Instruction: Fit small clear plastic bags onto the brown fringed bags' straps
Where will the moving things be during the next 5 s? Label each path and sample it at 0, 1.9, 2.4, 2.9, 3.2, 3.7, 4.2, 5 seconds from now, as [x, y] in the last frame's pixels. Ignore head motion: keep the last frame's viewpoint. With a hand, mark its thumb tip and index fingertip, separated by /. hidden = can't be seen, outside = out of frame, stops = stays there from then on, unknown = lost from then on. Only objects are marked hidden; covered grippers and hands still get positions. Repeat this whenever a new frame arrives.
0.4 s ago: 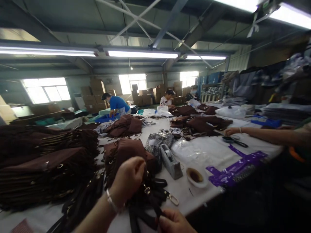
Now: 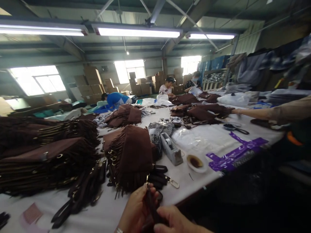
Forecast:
brown fringed bag with strap: [133, 152] hidden hidden hidden [138, 158] [138, 153] stops
small clear plastic bag: hidden hidden hidden [175, 186] [168, 198] [170, 199] [177, 221] [189, 222]
right hand: [159, 232]/[156, 231] [150, 132]/[152, 132] [151, 131]/[152, 131] [172, 172]/[174, 174] [165, 180]/[167, 184] [170, 186]/[171, 190] [176, 205]/[175, 206] [177, 203]/[175, 208]

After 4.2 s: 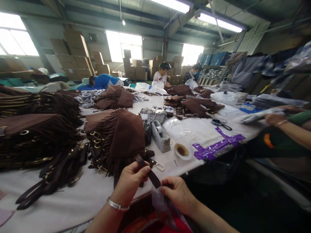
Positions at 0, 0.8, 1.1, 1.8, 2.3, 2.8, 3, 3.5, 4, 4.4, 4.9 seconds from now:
brown fringed bag with strap: [125, 139] [127, 139] [126, 139] [127, 139] [134, 145] [136, 149] [135, 148] [136, 147] [139, 149] [141, 148] [143, 148]
small clear plastic bag: [159, 203] [171, 205] [165, 202] [170, 208] [167, 205] [169, 207] [169, 209] [173, 211] [176, 210] [174, 210] [175, 206]
left hand: [150, 167]/[149, 166] [158, 182]/[156, 180] [156, 180]/[154, 178] [147, 166]/[149, 170] [158, 175]/[158, 178] [153, 177]/[153, 180] [156, 184]/[158, 182] [159, 194]/[156, 194] [166, 197]/[169, 195] [163, 206]/[160, 204] [163, 172]/[163, 180]
right hand: [160, 189]/[158, 190] [162, 188]/[158, 191] [163, 200]/[158, 188] [162, 191]/[157, 189] [157, 173]/[154, 170] [161, 190]/[164, 196] [161, 190]/[164, 196] [163, 195]/[165, 200] [167, 196]/[169, 199] [169, 203]/[171, 205] [175, 201]/[176, 205]

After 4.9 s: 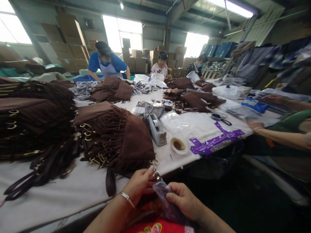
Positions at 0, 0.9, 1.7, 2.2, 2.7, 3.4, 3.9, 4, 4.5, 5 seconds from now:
brown fringed bag with strap: [136, 142] [133, 143] [133, 143] [135, 145] [136, 146] [129, 143] [128, 140] stops
small clear plastic bag: [166, 201] [162, 188] [160, 185] [160, 186] [161, 187] [153, 197] [130, 196] [128, 196] [127, 196] [134, 180]
left hand: [155, 167]/[156, 175] [150, 161]/[152, 166] [148, 157]/[149, 163] [151, 159]/[152, 169] [154, 166]/[154, 172] [154, 182]/[153, 180] [136, 183]/[141, 187] [136, 178]/[140, 184] [141, 170]/[140, 179] [134, 180]/[138, 188]
right hand: [166, 196]/[167, 199] [157, 172]/[156, 179] [154, 167]/[155, 175] [153, 166]/[156, 173] [157, 167]/[159, 172] [142, 167]/[142, 170] [139, 155]/[142, 157] [138, 156]/[142, 157] [137, 158]/[139, 163] unknown

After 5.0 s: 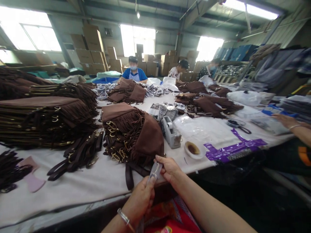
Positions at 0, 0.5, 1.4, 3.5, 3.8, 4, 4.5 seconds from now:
brown fringed bag with strap: [148, 138] [149, 141] [149, 145] hidden [148, 148] stops
small clear plastic bag: [154, 176] [158, 173] [158, 177] hidden [156, 176] [156, 179] [154, 182]

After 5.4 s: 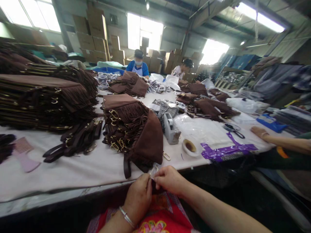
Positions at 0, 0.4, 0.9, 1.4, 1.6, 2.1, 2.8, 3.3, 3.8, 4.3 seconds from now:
small clear plastic bag: [153, 172] [154, 175] [151, 190] [159, 184] [159, 193] [161, 193] [160, 193] [159, 190] [160, 182] [159, 185]
left hand: [150, 180]/[153, 184] [154, 179]/[154, 186] [157, 185]/[156, 190] [161, 190]/[159, 210] [155, 182]/[158, 194] [157, 184]/[152, 191] [160, 186]/[158, 191] [159, 184]/[156, 192] [158, 186]/[158, 190] [158, 180]/[157, 189]
right hand: [157, 181]/[155, 187] [157, 183]/[158, 180] [157, 186]/[158, 183] [160, 186]/[161, 192] [163, 186]/[161, 191] [163, 189]/[161, 193] [162, 189]/[159, 193] [162, 192]/[161, 195] [158, 188]/[162, 195] [157, 192]/[159, 196]

